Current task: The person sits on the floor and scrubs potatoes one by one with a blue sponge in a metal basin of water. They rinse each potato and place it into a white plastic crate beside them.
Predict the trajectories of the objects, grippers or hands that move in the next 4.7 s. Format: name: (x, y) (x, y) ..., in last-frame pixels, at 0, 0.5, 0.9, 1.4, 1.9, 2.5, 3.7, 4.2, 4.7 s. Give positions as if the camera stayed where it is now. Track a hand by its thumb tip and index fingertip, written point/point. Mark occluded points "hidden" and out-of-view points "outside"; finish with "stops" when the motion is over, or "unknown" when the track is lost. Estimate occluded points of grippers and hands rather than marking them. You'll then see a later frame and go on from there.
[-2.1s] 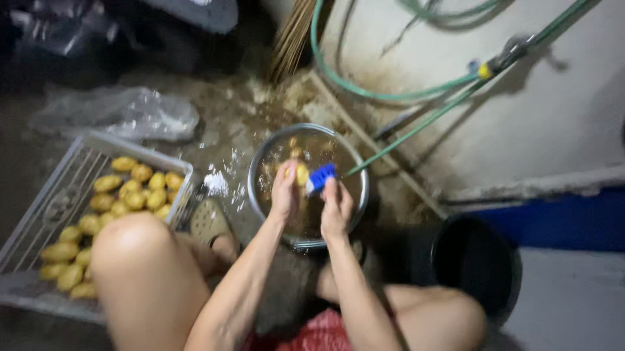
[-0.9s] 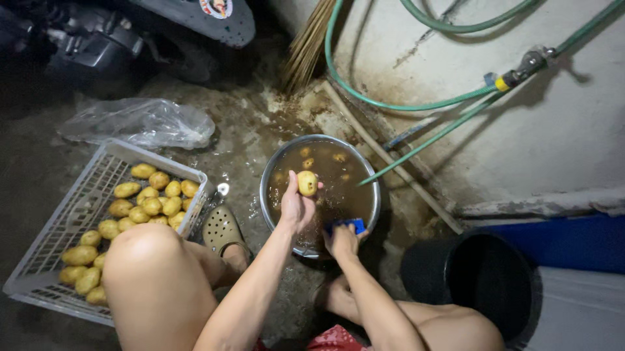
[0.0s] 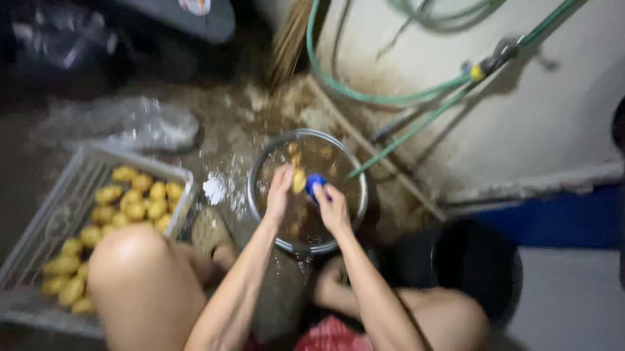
blue scrub brush: (315, 186) (337, 213) (307, 187) (316, 177) (324, 200) (305, 189) (302, 185) (325, 195) (306, 186)
round yellow potato: (298, 180) (294, 185) (287, 182) (297, 184) (293, 185) (293, 181) (291, 177) (294, 184) (282, 180)
left hand: (288, 170)/(295, 168) (287, 172)/(296, 172) (276, 171)/(289, 170) (291, 174)/(302, 177) (284, 174)/(293, 172) (285, 172)/(295, 172) (284, 173)/(296, 167) (284, 173)/(295, 169) (270, 170)/(284, 169)
right hand: (320, 186)/(320, 193) (309, 215)/(320, 215) (315, 189)/(319, 203) (313, 187)/(316, 189) (313, 200)/(322, 203) (307, 188)/(308, 191) (305, 188)/(312, 192) (316, 197)/(324, 202) (316, 187)/(311, 198)

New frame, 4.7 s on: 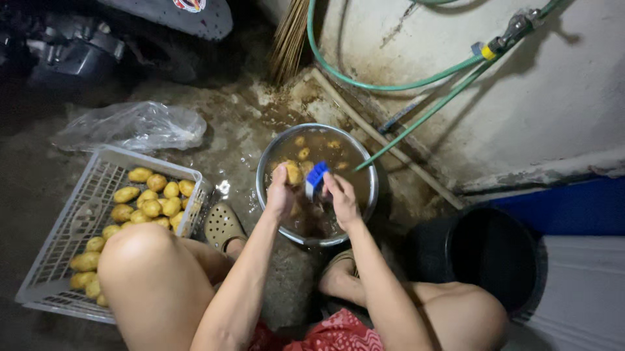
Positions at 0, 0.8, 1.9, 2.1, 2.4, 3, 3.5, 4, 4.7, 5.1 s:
blue scrub brush: (316, 177) (330, 184) (323, 176) (312, 181) (355, 206) (328, 181) (319, 208) (310, 181) (348, 212) (311, 177)
left hand: (280, 164)/(294, 162) (288, 167)/(301, 166) (296, 165)/(305, 162) (297, 166)/(307, 163) (287, 159)/(304, 162) (288, 162)/(298, 157) (278, 163)/(293, 162) (294, 166)/(303, 165) (278, 165)/(296, 162) (287, 160)/(302, 161)
right hand: (326, 178)/(322, 190) (321, 184)/(327, 184) (317, 183)/(324, 186) (316, 185)/(320, 185) (327, 214)/(336, 210) (317, 181)/(321, 185) (313, 193)/(318, 207) (315, 181)/(321, 184) (322, 220)/(330, 217) (314, 181)/(317, 185)

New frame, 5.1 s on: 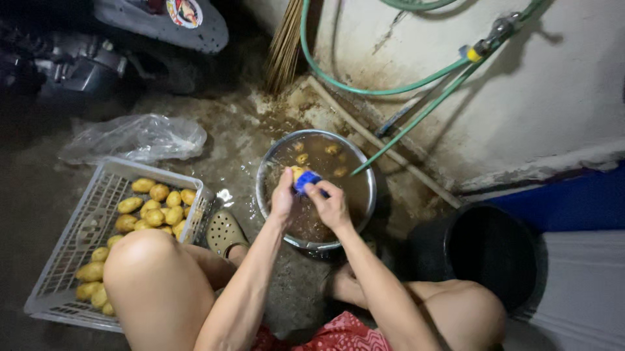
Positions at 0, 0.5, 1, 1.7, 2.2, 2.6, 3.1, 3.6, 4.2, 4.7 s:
blue scrub brush: (309, 182) (328, 190) (324, 203) (342, 211) (336, 208) (351, 213) (328, 203) (340, 184) (349, 215) (337, 190)
round yellow potato: (298, 175) (255, 178) (80, 158) hidden hidden hidden hidden hidden hidden hidden
oblong yellow potato: hidden hidden hidden hidden hidden hidden (304, 194) (322, 187) (294, 194) (314, 180)
left hand: (285, 167)/(300, 167) (243, 166)/(258, 162) (84, 144)/(92, 152) (123, 263)/(119, 263) (268, 163)/(264, 161) (300, 216)/(304, 204) (306, 183)/(308, 181) (318, 175)/(331, 172) (284, 182)/(294, 181) (307, 176)/(316, 169)
right hand: (311, 186)/(314, 190) (322, 184)/(329, 192) (316, 183)/(321, 196) (336, 191)/(340, 204) (329, 202)/(336, 205) (333, 231)/(338, 225) (329, 190)/(331, 203) (336, 181)/(341, 184) (327, 232)/(331, 225) (334, 194)/(336, 200)

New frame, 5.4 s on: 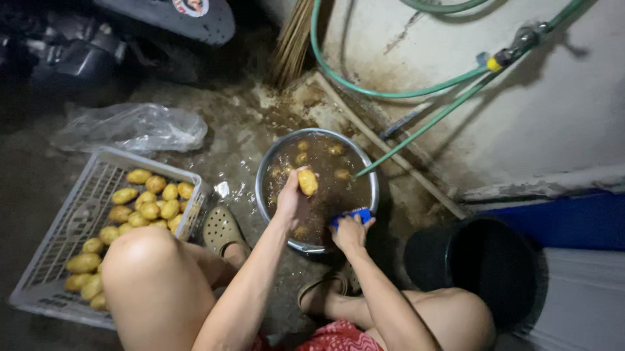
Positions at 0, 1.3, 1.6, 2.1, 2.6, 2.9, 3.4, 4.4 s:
blue scrub brush: (353, 217) (327, 186) (361, 211) (327, 186) (361, 212) (318, 209) (329, 191) (315, 192)
left hand: (294, 170)/(310, 168) (307, 173)/(316, 171) (304, 173)/(316, 168) (306, 172)/(315, 177) (299, 166)/(314, 171) (290, 169)/(301, 164) (304, 171)/(318, 167) (295, 167)/(306, 161)
right hand: (330, 226)/(337, 220) (329, 189)/(335, 190) (334, 225)/(342, 222) (327, 187)/(333, 191) (335, 224)/(343, 219) (317, 202)/(320, 214) (328, 192)/(330, 196) (318, 195)/(321, 202)

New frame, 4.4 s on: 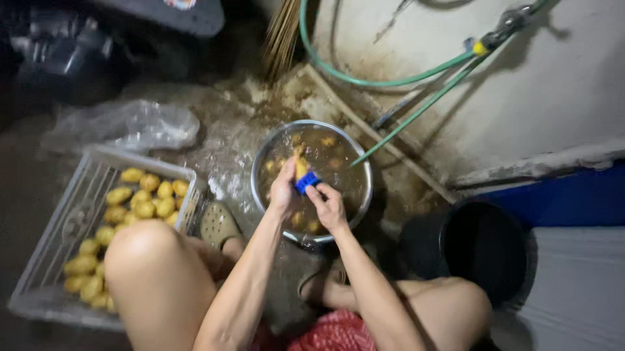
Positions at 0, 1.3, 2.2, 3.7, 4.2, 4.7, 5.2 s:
blue scrub brush: (308, 182) (315, 178) (319, 168) (321, 176) (310, 203) (311, 182) (338, 193)
oblong yellow potato: (301, 168) hidden (298, 174) (301, 181) (288, 171) (302, 166) (214, 87)
left hand: (288, 159)/(298, 152) (296, 164)/(307, 161) (288, 163)/(301, 159) (297, 163)/(302, 162) (279, 159)/(289, 156) (285, 157)/(304, 156) (229, 80)/(229, 80)
right hand: (311, 185)/(314, 192) (317, 182)/(322, 182) (311, 178)/(319, 179) (317, 176)/(322, 181) (306, 189)/(307, 203) (312, 188)/(312, 191) (344, 179)/(341, 190)

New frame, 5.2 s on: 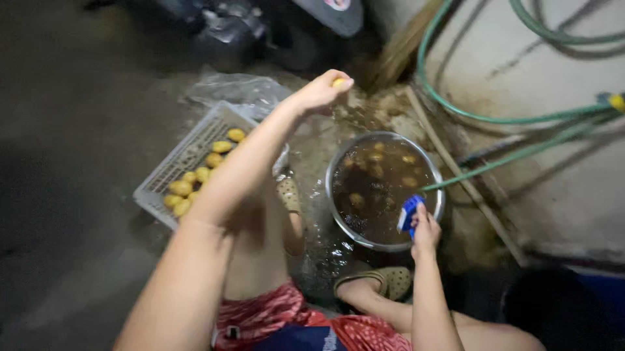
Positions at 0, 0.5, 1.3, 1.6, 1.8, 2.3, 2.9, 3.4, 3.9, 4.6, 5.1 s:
blue scrub brush: (410, 214) (403, 229) (390, 236) (402, 234) (396, 236) (390, 202) (405, 213) (384, 208) (409, 199) (390, 234) (403, 192)
yellow potato with dark spot: hidden hidden hidden hidden (367, 208) (375, 199) (379, 194) (369, 192) (379, 187) (375, 187) (382, 177)
left hand: (354, 82)/(352, 82) (237, 175)/(230, 166) (352, 216)/(359, 201) (361, 219)/(368, 209) (375, 216)/(368, 195) (373, 184)/(384, 188) (372, 176)/(380, 179) (367, 173)/(380, 180) (376, 172)/(388, 178) (370, 167)/(383, 177) (374, 165)/(384, 169)
right hand: (421, 203)/(414, 212) (417, 209)/(410, 223) (369, 235)/(378, 237) (379, 241)/(386, 238) (373, 235)/(379, 233) (388, 201)/(392, 207) (394, 208)/(401, 213) (385, 197)/(382, 212) (395, 196)/(395, 203) (369, 226)/(376, 225) (403, 197)/(397, 204)

